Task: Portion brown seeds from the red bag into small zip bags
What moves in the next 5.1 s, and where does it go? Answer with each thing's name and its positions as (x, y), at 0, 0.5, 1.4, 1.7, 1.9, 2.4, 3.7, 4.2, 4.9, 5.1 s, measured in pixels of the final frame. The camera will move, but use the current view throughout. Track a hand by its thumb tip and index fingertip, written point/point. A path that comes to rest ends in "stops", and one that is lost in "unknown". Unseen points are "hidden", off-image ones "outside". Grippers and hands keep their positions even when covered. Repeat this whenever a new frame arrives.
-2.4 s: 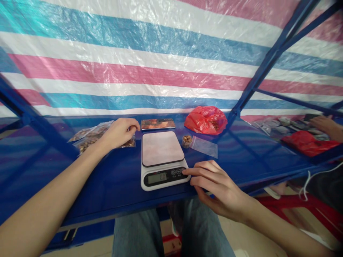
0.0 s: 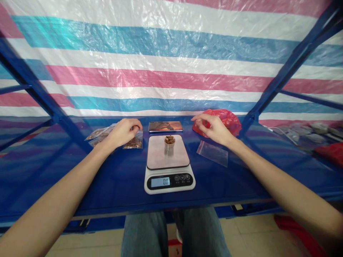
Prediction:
small clear plastic cup: (169, 145) (169, 145) (169, 145) (169, 145) (169, 145) (169, 145) hidden (170, 144) (165, 121) (160, 119)
small clear zip bag: (213, 153) (215, 155) (196, 122) (185, 106) (186, 105) (185, 110) hidden (155, 121) (154, 122) (150, 122)
left hand: (137, 127)/(142, 131) (138, 128)/(143, 132) (164, 121)/(166, 110) (181, 117)/(180, 110) (177, 111)/(173, 115) (174, 117)/(169, 119) (169, 126)/(175, 124) (159, 121)/(162, 120) (160, 124)/(161, 119) (159, 123)/(160, 113)
right hand: (197, 125)/(192, 122) (210, 155)/(203, 146) (192, 119)/(193, 111) (176, 112)/(186, 102) (177, 116)/(186, 104) (181, 120)/(175, 118) (159, 151)/(160, 139) (169, 152)/(167, 138) (160, 128)/(161, 120) (157, 125)/(157, 118)

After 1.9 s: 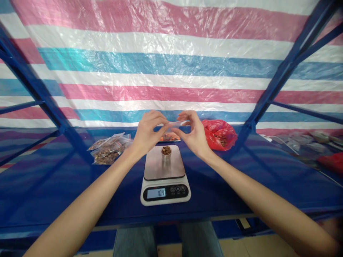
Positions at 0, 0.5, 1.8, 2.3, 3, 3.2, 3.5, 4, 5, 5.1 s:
small clear plastic cup: (166, 155) (166, 155) hidden (167, 155) (163, 133) (158, 131) (158, 129) (152, 127) hidden hidden
small clear zip bag: (173, 126) (171, 130) hidden (151, 135) (150, 136) (147, 136) (142, 137) (141, 137) (158, 142) (163, 139)
left hand: (173, 125)/(169, 127) (170, 130)/(165, 132) (166, 138)/(172, 136) (157, 133)/(160, 132) (158, 135)/(159, 131) (158, 134)/(158, 125) (157, 135)/(156, 121) (158, 134)/(153, 120) (177, 139)/(168, 127) (179, 142)/(172, 130)
right hand: (173, 129)/(180, 118) (177, 133)/(171, 131) (155, 162)/(157, 150) (166, 162)/(164, 149) (157, 139)/(159, 132) (155, 136)/(155, 130) (158, 132)/(154, 128) (152, 126)/(148, 125) (167, 124)/(171, 133) (172, 125)/(174, 133)

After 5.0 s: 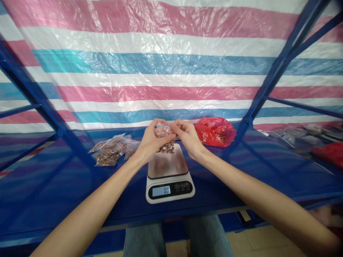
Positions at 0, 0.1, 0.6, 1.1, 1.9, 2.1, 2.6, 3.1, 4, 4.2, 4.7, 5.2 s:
small clear zip bag: (165, 138) (169, 136) (167, 139) (171, 143) (173, 142) (172, 141) (137, 123) hidden hidden hidden hidden hidden
left hand: (180, 136)/(169, 126) (181, 139)/(173, 128) (165, 124)/(165, 133) (173, 130)/(172, 135) (175, 131)/(175, 135) (171, 127)/(172, 132) (132, 108)/(135, 115) unknown
right hand: (169, 122)/(173, 131) (174, 123)/(176, 131) (172, 129)/(174, 137) (171, 132)/(173, 138) (174, 130)/(175, 136) (175, 128)/(175, 135) (189, 117)/(187, 124) (187, 123)/(182, 128) (196, 126)/(189, 129) (198, 126)/(193, 130) (200, 126)/(193, 123) (208, 119)/(206, 107)

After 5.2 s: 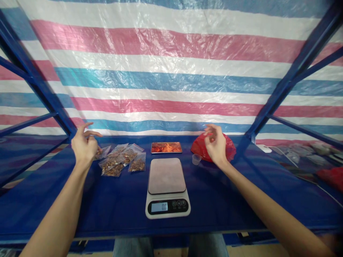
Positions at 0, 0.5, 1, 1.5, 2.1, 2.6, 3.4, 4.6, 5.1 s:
small clear zip bag: (102, 152) (102, 152) (102, 152) (102, 152) (102, 152) (127, 140) (169, 121) (169, 122) (167, 125)
left hand: (94, 141)/(94, 126) (104, 137)/(107, 132) (106, 141)/(110, 140) (115, 145)/(111, 142) (111, 144)/(111, 141) unknown
right hand: (208, 138)/(207, 127) (220, 145)/(215, 145) (219, 147)/(213, 143) (218, 149)/(213, 148) (216, 146)/(210, 145) (209, 145)/(218, 149) (172, 121)/(173, 123) (167, 122)/(167, 129) (167, 118)/(169, 127)

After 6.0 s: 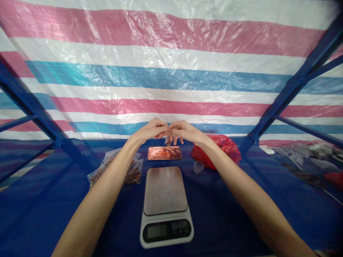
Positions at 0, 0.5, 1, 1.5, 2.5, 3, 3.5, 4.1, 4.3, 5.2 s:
small clear zip bag: (168, 138) (166, 139) (168, 137) (170, 132) (196, 133) (231, 148) (222, 145) (221, 147) (223, 146) (207, 194)
left hand: (169, 131)/(165, 137) (168, 134)/(164, 139) (170, 134)/(166, 140) (168, 133)/(163, 137) (160, 123)/(156, 131) (137, 150)/(137, 153) (137, 151)/(137, 154) (137, 151)/(136, 153) stops
right hand: (169, 133)/(167, 136) (165, 136)/(165, 138) (168, 136)/(166, 140) (170, 131)/(173, 132) (198, 128)/(196, 130) (235, 146)/(239, 145) (217, 142)/(219, 144) (222, 143)/(221, 146) (227, 141)/(224, 143) (206, 233)/(201, 196)

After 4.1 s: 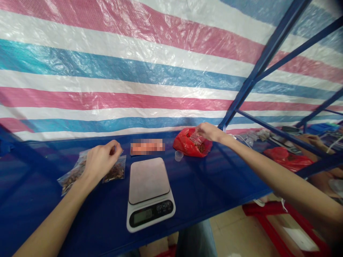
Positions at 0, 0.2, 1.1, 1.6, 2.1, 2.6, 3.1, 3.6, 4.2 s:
small clear zip bag: (197, 137) (199, 137) (186, 177) (189, 186) stops
small clear zip bag: hidden hidden hidden (109, 159) (107, 157) (105, 146) (149, 125) (149, 130) (146, 132)
left hand: (118, 147)/(118, 150) (118, 147)/(117, 150) (116, 146)/(115, 149) (101, 145)/(102, 149) (98, 143)/(99, 147) (92, 135)/(91, 139) (153, 120)/(143, 131) (156, 132)/(152, 137) (150, 132)/(152, 136)
right hand: (198, 133)/(197, 136) (202, 132)/(199, 134) (185, 208)/(181, 179) (143, 162)/(134, 161) (113, 156)/(110, 152) (108, 142)/(110, 145) (145, 122)/(148, 123) (142, 127)/(151, 131) (141, 127)/(149, 131)

